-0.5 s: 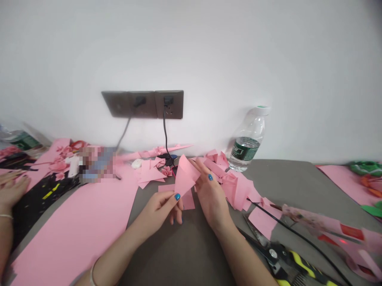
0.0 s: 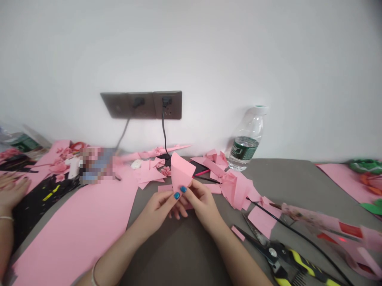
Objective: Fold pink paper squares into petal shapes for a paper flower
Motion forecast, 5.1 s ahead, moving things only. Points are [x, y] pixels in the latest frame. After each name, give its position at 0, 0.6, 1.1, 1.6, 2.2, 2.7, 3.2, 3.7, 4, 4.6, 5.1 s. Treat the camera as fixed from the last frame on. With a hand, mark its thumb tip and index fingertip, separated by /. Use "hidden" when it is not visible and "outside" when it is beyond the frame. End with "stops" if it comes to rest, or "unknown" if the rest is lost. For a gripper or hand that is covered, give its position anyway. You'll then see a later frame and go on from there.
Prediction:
pink paper square: [181, 173] [172, 185] [173, 186] [171, 189] [174, 186] [169, 192] [177, 201] [177, 212] [187, 194] [180, 195] [181, 195]
left hand: [182, 193]/[184, 208] [172, 189]/[168, 192] [172, 188]/[169, 194] [161, 183]/[159, 211] [171, 188]/[163, 206] [161, 182]/[156, 198] [171, 190]/[164, 206] [176, 197]/[163, 207] [171, 196]/[162, 210] [175, 194]/[175, 204] [171, 190]/[167, 200]
right hand: [181, 187]/[183, 193] [180, 189]/[186, 202] [181, 189]/[180, 204] [179, 191]/[184, 206] [181, 189]/[180, 205] [174, 199]/[177, 211] [182, 188]/[181, 196] [179, 189]/[181, 192] [199, 176]/[200, 180] [185, 183]/[185, 189] [188, 180]/[184, 186]

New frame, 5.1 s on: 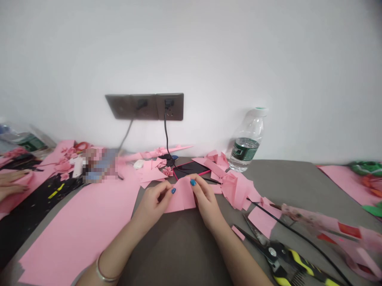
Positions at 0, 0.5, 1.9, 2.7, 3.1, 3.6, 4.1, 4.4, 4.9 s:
pink paper square: [182, 194] [182, 178] [181, 193] [177, 192] [175, 195] [178, 196] [179, 197] [180, 194] [182, 194]
left hand: [173, 189]/[169, 199] [175, 189]/[169, 202] [171, 190]/[173, 188] [162, 193]/[173, 192] [170, 188]/[173, 198] [175, 192]/[184, 196] [174, 193]/[180, 205] [172, 191]/[176, 203] [175, 193]/[174, 210]
right hand: [189, 180]/[185, 185] [185, 182]/[185, 189] [185, 184]/[184, 185] [184, 183]/[186, 192] [180, 187]/[181, 196] [183, 184]/[183, 191] [185, 182]/[185, 188] [189, 180]/[186, 186] [190, 180]/[192, 188]

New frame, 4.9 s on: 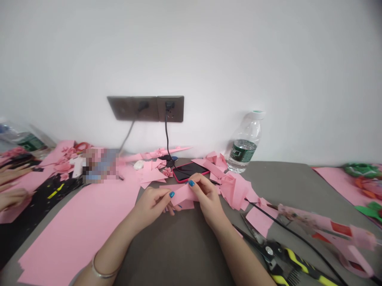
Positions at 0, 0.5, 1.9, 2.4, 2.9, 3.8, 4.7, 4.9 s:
pink paper square: [186, 205] hidden [178, 199] [176, 199] [173, 190] [176, 196] [172, 197] [169, 198]
left hand: [175, 193]/[175, 210] [173, 195]/[174, 209] [177, 198]/[179, 182] [173, 194]/[174, 184] [168, 183]/[173, 179] [169, 190]/[179, 178] [168, 180]/[176, 180] [163, 177]/[175, 179]
right hand: [191, 181]/[192, 188] [182, 188]/[184, 197] [193, 179]/[187, 182] [199, 176]/[193, 179] [184, 184]/[187, 186] [186, 181]/[185, 177] [182, 191]/[167, 184] [179, 193]/[165, 184]

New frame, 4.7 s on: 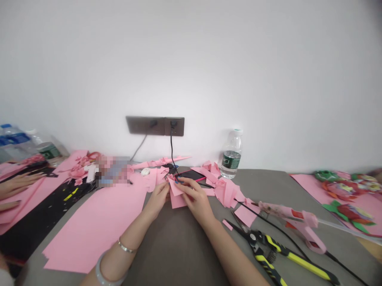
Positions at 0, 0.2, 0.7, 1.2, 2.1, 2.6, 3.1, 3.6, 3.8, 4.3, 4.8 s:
pink paper square: [177, 193] [175, 193] [175, 192] [178, 190] [175, 193] [184, 194] [185, 193] [184, 193] [183, 192] [180, 191] [179, 192]
left hand: [173, 181]/[178, 183] [169, 179]/[178, 182] [170, 179]/[176, 182] [174, 182]/[175, 179] [173, 182]/[170, 187] [180, 190]/[182, 189] [183, 194]/[186, 194] [180, 194]/[186, 194] [180, 191]/[181, 197] [176, 186]/[177, 190] [174, 184]/[173, 193]
right hand: [184, 191]/[173, 184] [182, 192]/[171, 183] [181, 191]/[182, 186] [184, 187]/[185, 190] [180, 191]/[182, 195] [186, 184]/[192, 194] [187, 184]/[192, 194] [183, 187]/[184, 190] [184, 187]/[185, 192] [183, 186]/[189, 194] [183, 186]/[189, 195]

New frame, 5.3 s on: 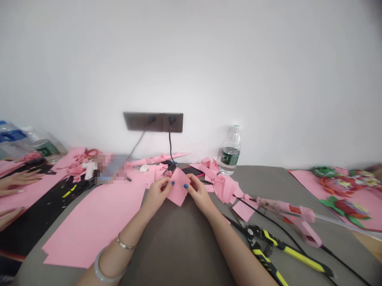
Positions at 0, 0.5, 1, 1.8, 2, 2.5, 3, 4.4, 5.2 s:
right hand: [183, 182]/[182, 182] [184, 182]/[185, 185] [184, 185]/[175, 179] [175, 191]/[173, 197] [175, 194]/[175, 193] [179, 185]/[180, 188] [178, 187]/[184, 190] [180, 185]/[187, 192] [183, 182]/[190, 190]

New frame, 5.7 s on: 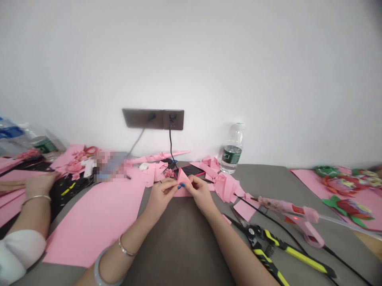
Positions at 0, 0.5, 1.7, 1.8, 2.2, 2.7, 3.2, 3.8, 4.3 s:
pink paper square: [183, 184] [183, 184] [180, 188] [180, 188] [174, 189] [172, 186] [172, 186] [171, 186] [175, 186]
left hand: [179, 186]/[182, 189] [177, 186]/[182, 188] [173, 182]/[177, 181] [173, 181]/[178, 179] [173, 178]/[172, 174] [169, 176]/[170, 173] [174, 184]/[173, 176] [176, 181]/[176, 181] [175, 181]/[175, 184]
right hand: [183, 181]/[190, 189] [183, 182]/[191, 190] [187, 179]/[187, 180] [187, 179]/[186, 178] [186, 182]/[185, 179] [185, 180]/[184, 177] [185, 180]/[185, 175] [185, 180]/[186, 183] [187, 180]/[187, 183]

